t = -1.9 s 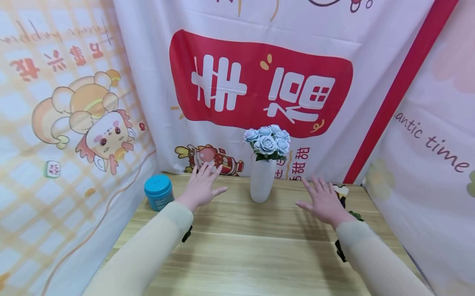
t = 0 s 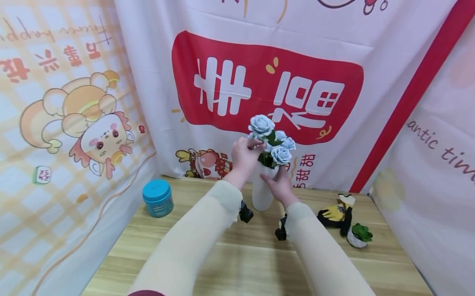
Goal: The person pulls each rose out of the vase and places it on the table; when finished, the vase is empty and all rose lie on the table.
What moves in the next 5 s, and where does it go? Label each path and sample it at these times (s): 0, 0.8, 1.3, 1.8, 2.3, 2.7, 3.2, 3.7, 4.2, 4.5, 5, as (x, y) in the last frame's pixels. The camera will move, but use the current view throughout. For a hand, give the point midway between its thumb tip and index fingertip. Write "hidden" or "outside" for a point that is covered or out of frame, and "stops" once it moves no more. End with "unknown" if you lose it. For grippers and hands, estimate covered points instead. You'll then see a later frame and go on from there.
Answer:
light blue rose: (261, 127) (185, 135) (188, 200) (186, 206) stops
light blue rose: (281, 155) (281, 155) (281, 155) (281, 155) (281, 155) (281, 155) (281, 155) (282, 157) (279, 146) (275, 132) (226, 114)
left hand: (261, 144) (194, 159) (176, 216) (174, 223) (170, 208) (203, 177) (263, 170) (273, 164) (271, 154) (270, 141) (228, 125)

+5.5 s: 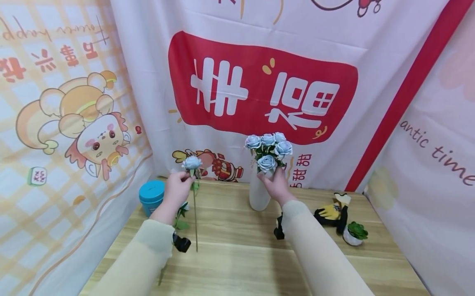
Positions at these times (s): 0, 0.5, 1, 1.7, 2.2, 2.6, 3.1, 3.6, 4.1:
light blue rose: (192, 164) (200, 198) (204, 205) stops
light blue rose: (267, 164) (267, 164) (267, 164) (267, 164) (274, 157) (276, 147) (282, 150) (277, 141) (275, 126)
left hand: (192, 177) (195, 208) (198, 215) (245, 176) (263, 165) (264, 157) (270, 160) (265, 153) (261, 141)

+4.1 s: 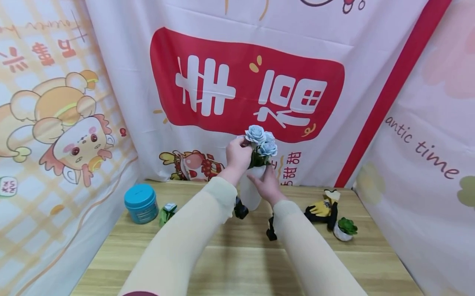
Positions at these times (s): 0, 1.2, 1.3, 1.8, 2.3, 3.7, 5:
light blue rose: (255, 134) (214, 154) (213, 165) (215, 206) (216, 210) hidden hidden
light blue rose: (269, 149) (269, 149) (269, 149) (269, 149) (269, 149) (256, 157) (287, 111)
left hand: (250, 141) (211, 163) (209, 174) (206, 213) (209, 216) (251, 163) (251, 165)
right hand: (254, 166) (253, 164) (253, 164) (253, 164) (254, 164) (257, 163) (282, 113)

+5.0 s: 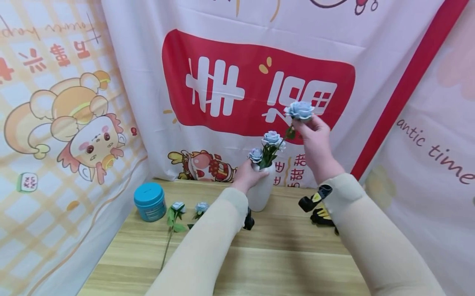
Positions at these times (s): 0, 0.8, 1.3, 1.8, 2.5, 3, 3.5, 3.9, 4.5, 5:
light blue rose: (300, 112) (303, 174) (279, 214) (275, 218) stops
light blue rose: (272, 139) (272, 139) (272, 139) (272, 139) (272, 139) (271, 144) (284, 121) (302, 107) (317, 130) (302, 184)
right hand: (292, 114) (298, 182) (276, 223) (273, 226) (272, 160) (264, 152) (274, 130) (290, 116) (307, 145) (299, 196)

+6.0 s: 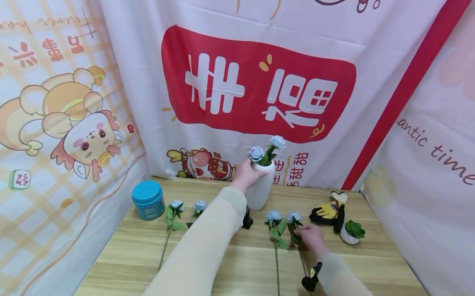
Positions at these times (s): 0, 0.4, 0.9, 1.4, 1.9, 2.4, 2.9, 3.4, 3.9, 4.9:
light blue rose: (278, 142) (278, 142) (278, 142) (275, 144) (283, 134) (296, 109) (313, 94) (317, 161) (315, 216) (307, 223)
right hand: (293, 230) (297, 220) (277, 163) (268, 154) (274, 138) (284, 114) (299, 105) (309, 170) (310, 223) (304, 215)

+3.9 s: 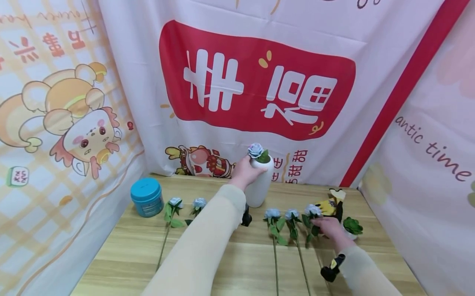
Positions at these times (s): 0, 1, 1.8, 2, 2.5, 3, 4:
light blue rose: (313, 212) (305, 219) stops
light blue rose: (255, 150) (255, 150) (255, 151) (254, 153) (272, 125) (315, 91) (336, 213)
right hand: (308, 219) (302, 211) (252, 156) (248, 157) (265, 124) (304, 94) (334, 225)

